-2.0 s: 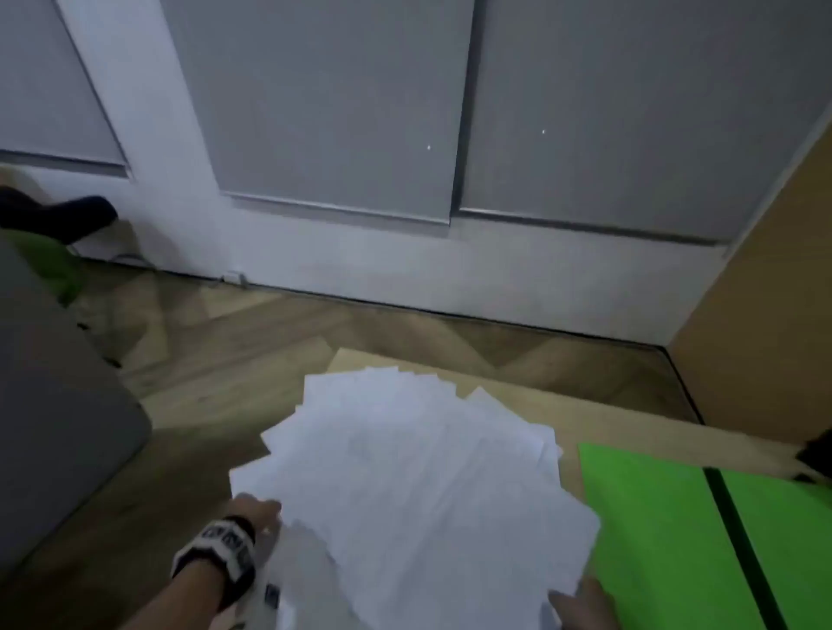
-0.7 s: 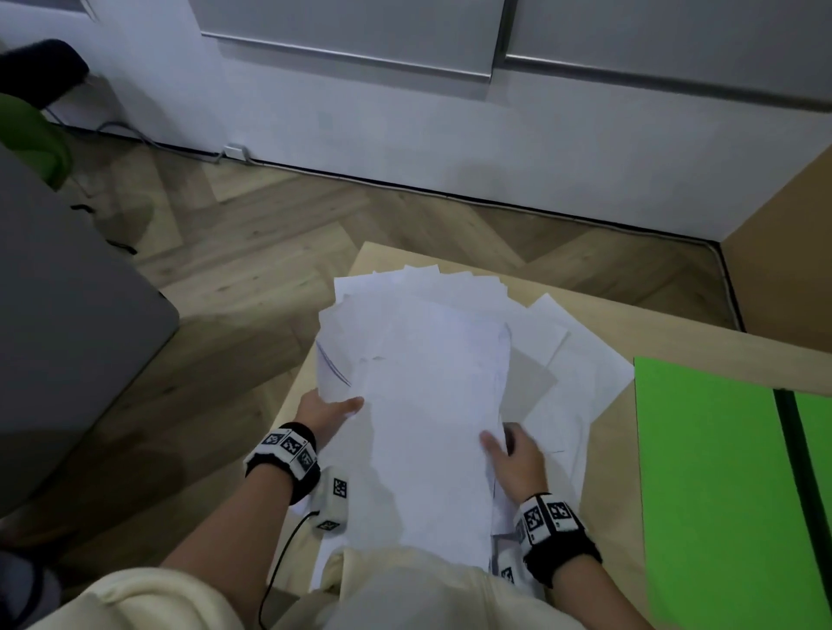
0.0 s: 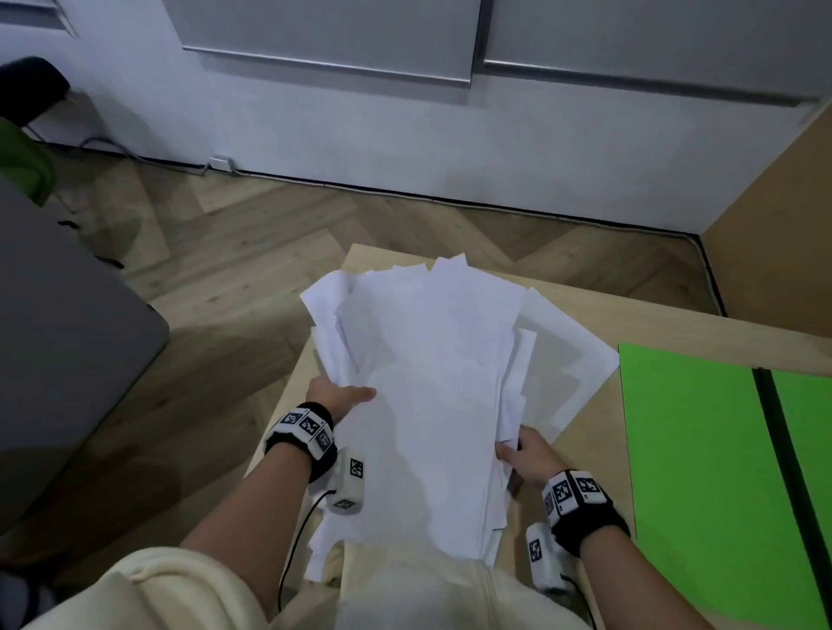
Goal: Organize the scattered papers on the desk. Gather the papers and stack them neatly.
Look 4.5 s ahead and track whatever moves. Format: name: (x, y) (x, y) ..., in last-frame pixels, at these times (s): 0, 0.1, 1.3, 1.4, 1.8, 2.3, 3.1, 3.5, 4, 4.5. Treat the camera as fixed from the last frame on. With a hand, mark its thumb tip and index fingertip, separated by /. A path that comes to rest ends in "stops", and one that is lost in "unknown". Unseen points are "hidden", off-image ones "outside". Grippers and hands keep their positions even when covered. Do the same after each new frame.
stack of white papers: (426, 403) (425, 403) (448, 403) (444, 393) (435, 402) (442, 406) (450, 413) (451, 409) (505, 165) (510, 197)
left hand: (379, 391)/(348, 386) (358, 390)/(335, 385) (361, 382)/(369, 372) (354, 387)/(355, 386) (387, 393)/(375, 388) (387, 392)/(371, 387) (394, 398)/(375, 398) (391, 402)/(393, 376) (404, 275)/(405, 267) (410, 276)/(402, 247)
right hand: (495, 443)/(490, 434) (528, 422)/(537, 416) (526, 393)/(540, 381) (526, 388)/(538, 385) (477, 409)/(513, 396) (485, 404)/(518, 395) (494, 447)/(499, 442) (498, 430)/(504, 422) (586, 308)/(601, 284) (586, 292)/(600, 268)

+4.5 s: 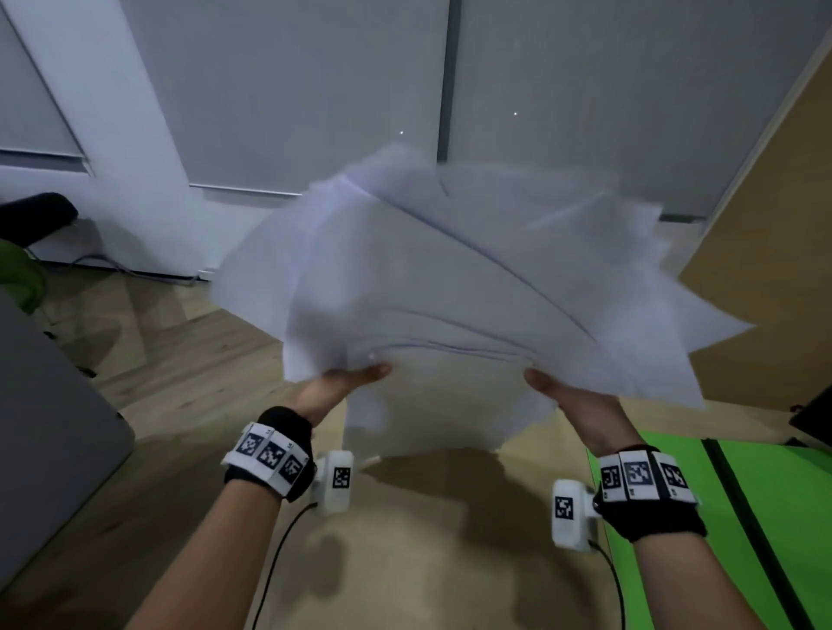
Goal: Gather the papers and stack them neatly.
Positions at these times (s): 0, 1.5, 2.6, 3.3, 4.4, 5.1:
stack of white papers: (462, 301) (450, 336) (459, 320) (481, 330) (470, 378) (468, 390)
left hand: (387, 365)/(380, 342) (384, 365)/(373, 355) (394, 357)/(386, 338) (407, 363)/(411, 355) (423, 336)/(415, 340) (416, 320)/(406, 349)
right hand: (527, 371)/(539, 353) (594, 284)/(605, 263) (513, 367)/(525, 352) (545, 352)/(554, 337) (517, 381)/(523, 369) (532, 346)/(536, 349)

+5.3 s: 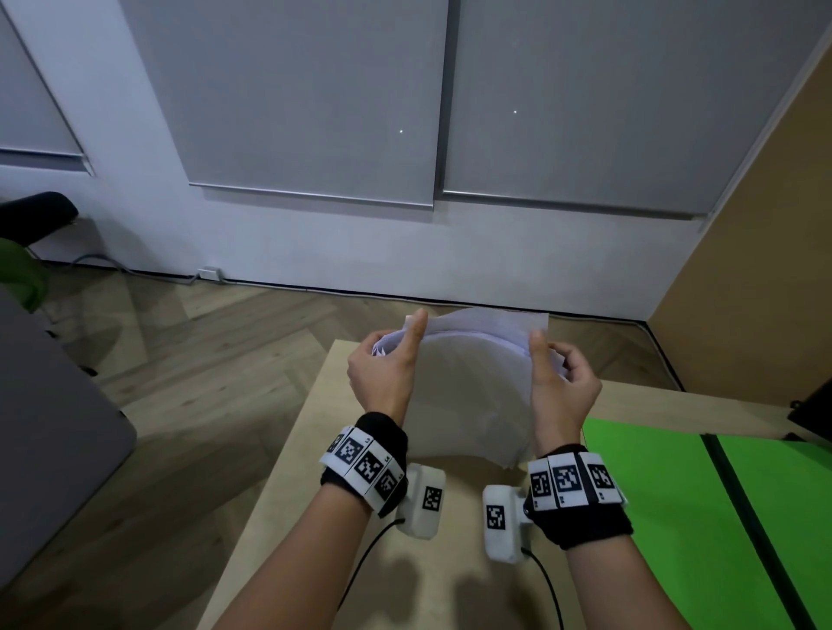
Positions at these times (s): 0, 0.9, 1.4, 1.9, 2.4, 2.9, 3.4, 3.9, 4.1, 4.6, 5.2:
stack of white papers: (471, 383) (471, 403) (455, 414) (443, 490) (450, 511) (466, 421) (463, 402) (473, 389) (470, 390) (468, 392) (449, 423)
left hand: (421, 310)/(414, 337) (420, 322)/(407, 358) (432, 338)/(416, 342) (411, 409)/(398, 377) (387, 438)/(383, 470) (402, 409)/(404, 397) (417, 361)/(409, 355) (417, 320)/(419, 341) (412, 316)/(414, 340) (437, 337)/(421, 317) (373, 341)/(373, 358)
right hand: (538, 331)/(538, 341) (535, 339)/(540, 343) (493, 380)/(524, 344) (510, 384)/(492, 369) (493, 425)/(508, 438) (509, 413)/(515, 406) (508, 392)/(513, 379) (548, 346)/(537, 355) (543, 332)/(536, 350) (519, 350)/(525, 347) (548, 411)/(552, 422)

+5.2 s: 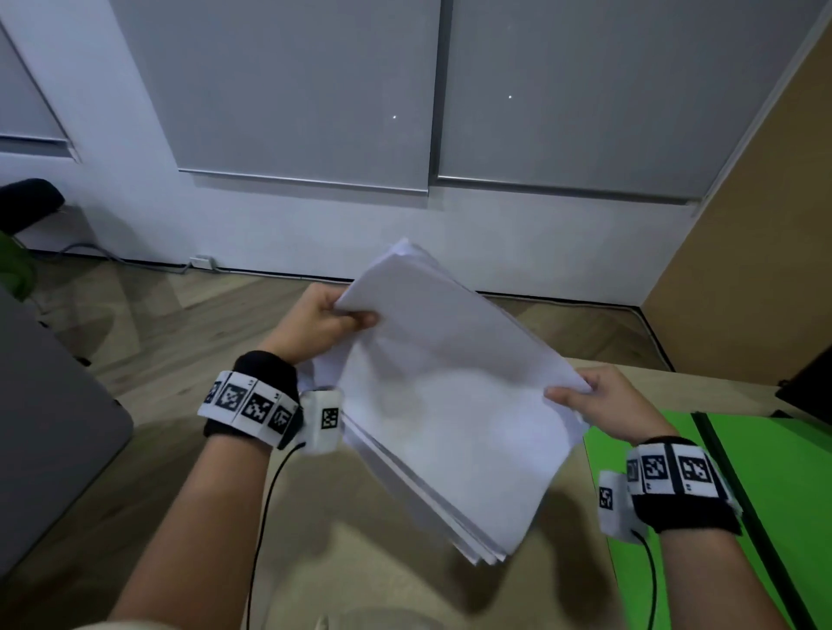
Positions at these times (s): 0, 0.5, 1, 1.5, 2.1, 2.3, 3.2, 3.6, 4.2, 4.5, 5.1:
stack of white papers: (446, 400) (456, 344) (444, 402) (445, 406) (449, 370) (445, 394) (444, 411) (437, 392) (451, 352) (436, 371) (454, 357)
left hand: (370, 321)/(370, 336) (360, 338)/(361, 341) (372, 379)/(365, 376) (366, 359)/(350, 355) (383, 375)/(377, 360) (366, 383)/(364, 367) (348, 390)/(363, 378) (477, 359)/(456, 339) (396, 302)/(408, 328) (401, 306)/(410, 330) (394, 295)/(405, 318)
right hand: (544, 388)/(547, 398) (541, 378)/(538, 368) (530, 374)/(526, 387) (540, 376)/(545, 372) (522, 376)/(524, 382) (522, 385)/(524, 377) (517, 405)/(520, 403) (483, 342)/(488, 355) (533, 327)/(531, 312) (493, 349)/(498, 312) (507, 315)/(507, 326)

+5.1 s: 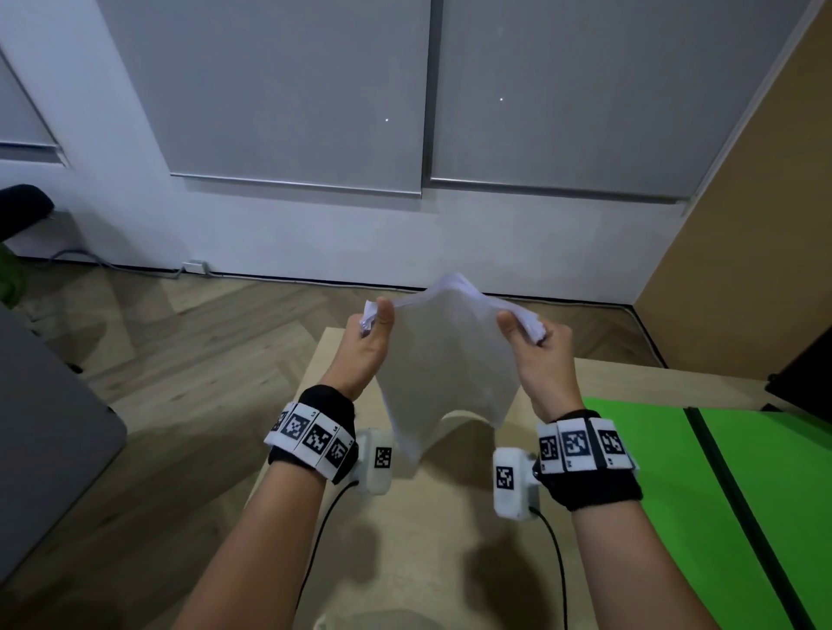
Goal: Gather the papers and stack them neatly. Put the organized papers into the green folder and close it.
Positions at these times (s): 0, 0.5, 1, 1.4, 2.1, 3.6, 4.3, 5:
stack of white papers: (449, 356) (466, 376) (457, 392) (461, 374) (444, 391) (715, 512) (753, 534) (622, 491)
green folder with black spine: (733, 517) (733, 517) (733, 517) (733, 517) (733, 517) (733, 517) (647, 514) (506, 479)
left hand: (388, 296)/(400, 318) (421, 300)/(422, 346) (387, 314)/(388, 355) (382, 309)/(384, 311) (386, 384)/(394, 367) (584, 497)/(585, 505) (595, 488)/(587, 479) (487, 422)/(488, 395)
right hand: (500, 313)/(500, 324) (534, 327)/(515, 339) (508, 349)/(504, 335) (516, 323)/(502, 349) (484, 369)/(489, 339) (784, 532)/(800, 531) outside (686, 501)/(680, 490)

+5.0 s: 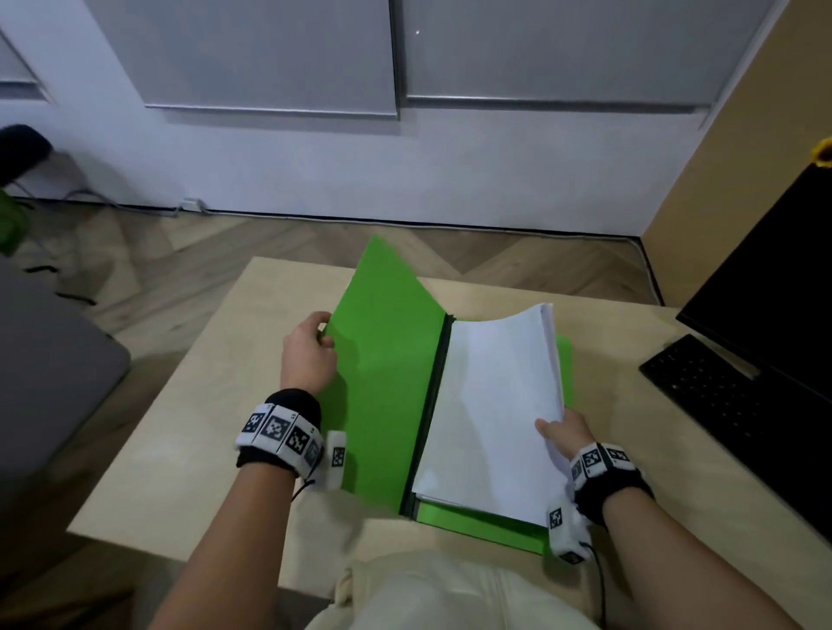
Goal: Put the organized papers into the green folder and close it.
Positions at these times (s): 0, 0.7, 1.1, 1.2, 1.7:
stack of white papers: (494, 413) (483, 419) (540, 452) hidden hidden
green folder with black spine: (422, 403) (417, 403) (479, 407) (491, 413) (485, 422)
left hand: (319, 341)/(332, 316) (348, 344)/(371, 346) (452, 420)/(466, 418) (438, 415)/(443, 408) (422, 429)/(412, 414)
right hand: (543, 423)/(550, 414) (507, 377)/(532, 364) (501, 384)/(512, 354) (540, 419)/(554, 388) (558, 464)/(572, 467)

